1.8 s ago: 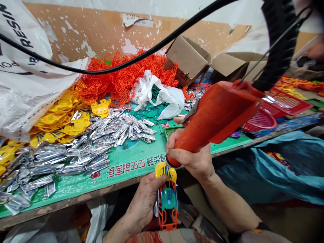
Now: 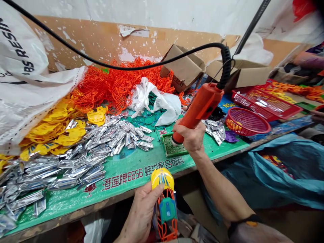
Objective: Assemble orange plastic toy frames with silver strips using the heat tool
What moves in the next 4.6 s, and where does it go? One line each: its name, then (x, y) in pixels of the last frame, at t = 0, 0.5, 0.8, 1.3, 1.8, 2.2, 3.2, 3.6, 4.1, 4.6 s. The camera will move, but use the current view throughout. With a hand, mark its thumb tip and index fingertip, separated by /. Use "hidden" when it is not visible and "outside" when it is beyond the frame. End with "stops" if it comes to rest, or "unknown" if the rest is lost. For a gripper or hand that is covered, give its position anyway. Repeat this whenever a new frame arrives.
orange electric screwdriver: (198, 111) (219, 107) (237, 137) (236, 148) (234, 156) (239, 135) (207, 113) (207, 113) (205, 113) (230, 126)
left hand: (166, 182)/(170, 184) (167, 181)/(170, 188) (166, 182)/(170, 189) (166, 180)/(169, 186) (167, 181)/(169, 183) (166, 181)/(169, 185) (169, 184)/(174, 185) (166, 182)/(169, 184) (162, 177)/(163, 181) (161, 178)/(163, 184)
right hand: (174, 126)/(179, 125) (187, 127)/(190, 118) (196, 171)/(197, 129) (185, 176)/(192, 135) (180, 174)/(189, 141) (190, 157)/(199, 124) (180, 127)/(184, 128) (179, 127)/(183, 128) (178, 128)/(182, 127) (189, 153)/(193, 129)

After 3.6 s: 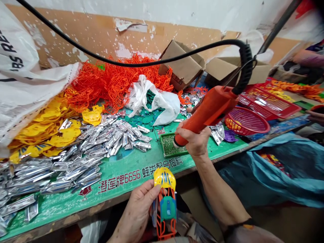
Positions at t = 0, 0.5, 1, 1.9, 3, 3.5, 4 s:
orange electric screwdriver: (207, 113) (205, 114) (233, 130) (220, 134) (225, 100) hidden hidden
toy car body with yellow hood: (166, 202) (165, 204) (165, 204) (165, 205) (154, 207) (130, 220) outside
left hand: (164, 185)/(167, 186) (160, 179)/(160, 183) (159, 180)/(160, 187) (158, 182)/(159, 188) (151, 182)/(151, 184) (113, 197)/(128, 192) outside
right hand: (178, 128)/(182, 129) (176, 128)/(181, 128) (188, 158)/(192, 132) (166, 171)/(168, 160) (183, 131)/(190, 126) unknown

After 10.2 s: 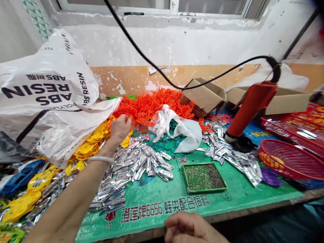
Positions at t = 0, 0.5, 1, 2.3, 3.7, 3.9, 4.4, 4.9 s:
orange plastic toy frame: hidden (148, 187) (152, 186) (158, 194) stops
left hand: (132, 119)/(131, 121) (139, 174)/(139, 172) (150, 180)/(149, 174) (160, 187)/(162, 182) (162, 189)/(164, 185) stops

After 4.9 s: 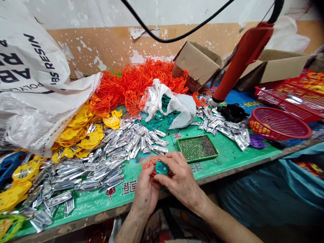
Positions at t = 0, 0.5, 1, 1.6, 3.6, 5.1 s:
orange electric screwdriver: (241, 63) (241, 63) (241, 63) (241, 63) (250, 56) (236, 109)
orange plastic toy frame: (153, 167) (153, 169) (153, 169) (156, 169) (168, 175) (174, 173)
teal plastic roof piece: (161, 168) (162, 169) (161, 171) (160, 168) (170, 174) (175, 171)
left hand: (156, 164)/(158, 159) (156, 165)/(158, 161) (159, 168)/(158, 162) (158, 167)/(157, 161) (175, 174)/(167, 164) (180, 170)/(175, 162)
right hand: (157, 173)/(156, 159) (159, 175)/(155, 160) (159, 174)/(157, 163) (159, 175)/(159, 161) (227, 81)/(243, 57) (204, 127)/(209, 123)

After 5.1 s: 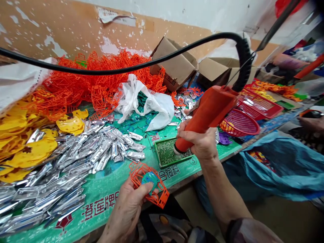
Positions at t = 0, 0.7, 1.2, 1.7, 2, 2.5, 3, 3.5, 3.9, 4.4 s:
orange electric screwdriver: (207, 116) (206, 118) (216, 113) hidden hidden hidden (209, 149) hidden (214, 118) (205, 122)
left hand: (155, 180)/(151, 170) (154, 181)/(149, 171) (155, 181)/(149, 171) (155, 181)/(151, 171) (156, 181)/(152, 170) (156, 182)/(151, 172) (153, 182)/(151, 174) (155, 185)/(152, 178) (154, 184)/(151, 176) (151, 186)/(148, 173)
right hand: (179, 131)/(184, 127) (178, 132)/(185, 123) (185, 128)/(192, 124) (171, 165)/(185, 139) (163, 166)/(178, 126) (159, 171)/(168, 150) (143, 177)/(149, 164) (183, 140)/(191, 133) (181, 131)/(187, 130) (176, 134)/(182, 135)

